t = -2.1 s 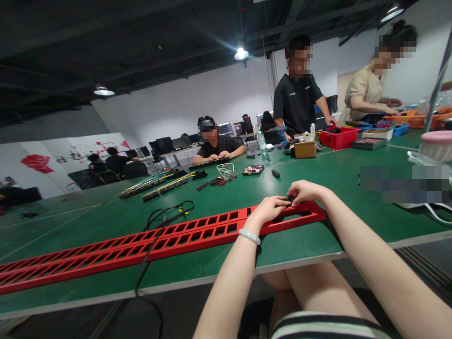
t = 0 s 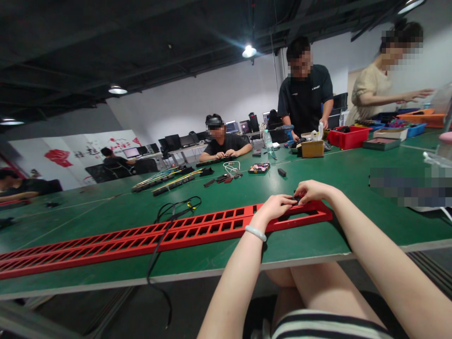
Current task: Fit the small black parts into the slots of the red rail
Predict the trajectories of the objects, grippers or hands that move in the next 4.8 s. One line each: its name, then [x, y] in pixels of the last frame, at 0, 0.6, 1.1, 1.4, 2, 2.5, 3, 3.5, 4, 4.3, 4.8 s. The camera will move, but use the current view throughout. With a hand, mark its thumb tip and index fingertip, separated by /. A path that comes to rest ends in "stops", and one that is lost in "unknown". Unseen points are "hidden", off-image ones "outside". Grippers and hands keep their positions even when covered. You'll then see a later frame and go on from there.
small black plastic block: [297, 198] [296, 198] [297, 198] [297, 198] [298, 195] [299, 195] [299, 197] [299, 199] [285, 192] [281, 198] [281, 202]
left hand: [291, 205]/[298, 204] [291, 206]/[299, 205] [291, 206]/[300, 203] [291, 206]/[300, 203] [290, 206]/[300, 202] [291, 207]/[301, 204] [291, 207]/[300, 203] [291, 207]/[299, 201] [280, 192]/[275, 180] [278, 196]/[281, 181] [285, 197]/[285, 189]
right hand: [301, 205]/[295, 197] [302, 205]/[297, 200] [303, 205]/[299, 204] [302, 205]/[300, 204] [296, 187]/[306, 176] [296, 194]/[302, 190] [297, 194]/[301, 191] [298, 193]/[301, 189] [278, 200]/[279, 190] [274, 205]/[275, 198] [275, 208]/[269, 195]

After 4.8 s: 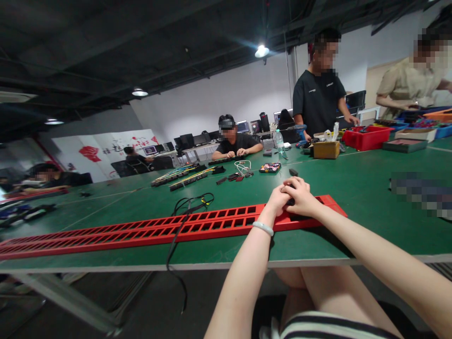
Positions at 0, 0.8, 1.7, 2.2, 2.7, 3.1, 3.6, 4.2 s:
small black plastic block: [292, 200] [293, 198] [295, 190] [295, 192] [296, 190] [299, 188] [294, 214] [294, 215]
left hand: [297, 195]/[297, 187] [290, 190]/[292, 186] [291, 188]/[292, 186] [292, 190]/[291, 187] [289, 189]/[288, 187] [284, 186]/[283, 185] stops
right hand: [286, 206]/[281, 193] [289, 204]/[279, 188] [296, 192]/[285, 184] [296, 195]/[285, 187] [295, 197]/[291, 186] [296, 198]/[295, 185] [294, 222]/[289, 209] [293, 224]/[288, 211]

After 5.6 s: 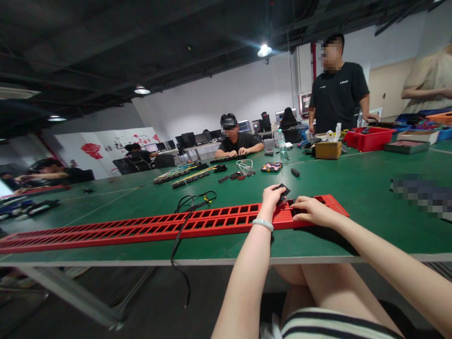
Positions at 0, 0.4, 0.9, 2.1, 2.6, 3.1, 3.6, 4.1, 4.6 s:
right hand: [294, 219]/[289, 209] [294, 219]/[289, 208] [297, 220]/[291, 210] [296, 218]/[291, 211] [295, 218]/[290, 211] [295, 218]/[291, 211] [297, 215]/[293, 216] [297, 218]/[298, 220] [299, 217]/[295, 217]

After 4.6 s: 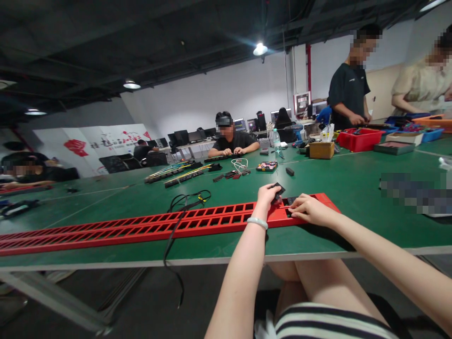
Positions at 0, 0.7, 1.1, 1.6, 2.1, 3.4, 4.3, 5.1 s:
flat black plastic module: [279, 190] [286, 198] [287, 200] [285, 200] [282, 202] stops
left hand: [282, 187]/[281, 186] [295, 197]/[296, 194] [297, 200]/[298, 200] [295, 198]/[296, 201] [290, 198]/[291, 200] [287, 194]/[287, 197] stops
right hand: [293, 216]/[289, 216] [296, 208]/[291, 188] [296, 207]/[290, 194] [296, 208]/[294, 196] [299, 217]/[295, 207] stops

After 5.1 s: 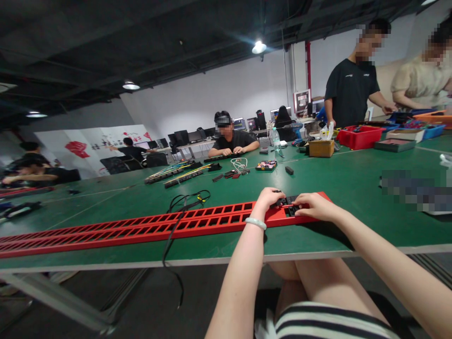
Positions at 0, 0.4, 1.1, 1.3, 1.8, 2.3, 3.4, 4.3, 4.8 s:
left hand: [286, 196]/[286, 199] [287, 196]/[286, 199] [286, 196]/[287, 198] [286, 196]/[287, 198] [286, 196]/[287, 199] [286, 196]/[286, 199] [286, 196]/[286, 199] [286, 196]/[286, 199] [296, 198]/[294, 197]
right hand: [297, 214]/[292, 209] [298, 215]/[291, 208] [297, 214]/[292, 209] [297, 214]/[292, 210] [298, 214]/[292, 211] [297, 215]/[293, 212] [299, 215]/[295, 214] [298, 212]/[291, 212] [295, 208]/[288, 192]

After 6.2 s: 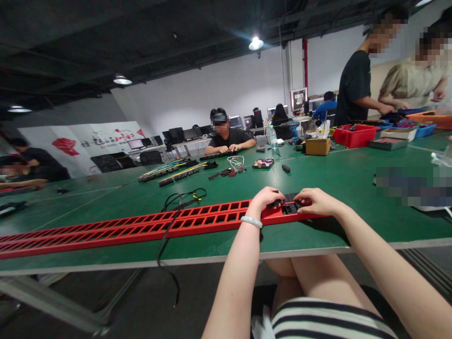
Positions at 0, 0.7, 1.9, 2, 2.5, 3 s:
right hand: [301, 212]/[295, 204] [300, 212]/[294, 204] [301, 213]/[293, 204] [301, 213]/[293, 204] [302, 212]/[294, 207] [297, 206]/[290, 193]

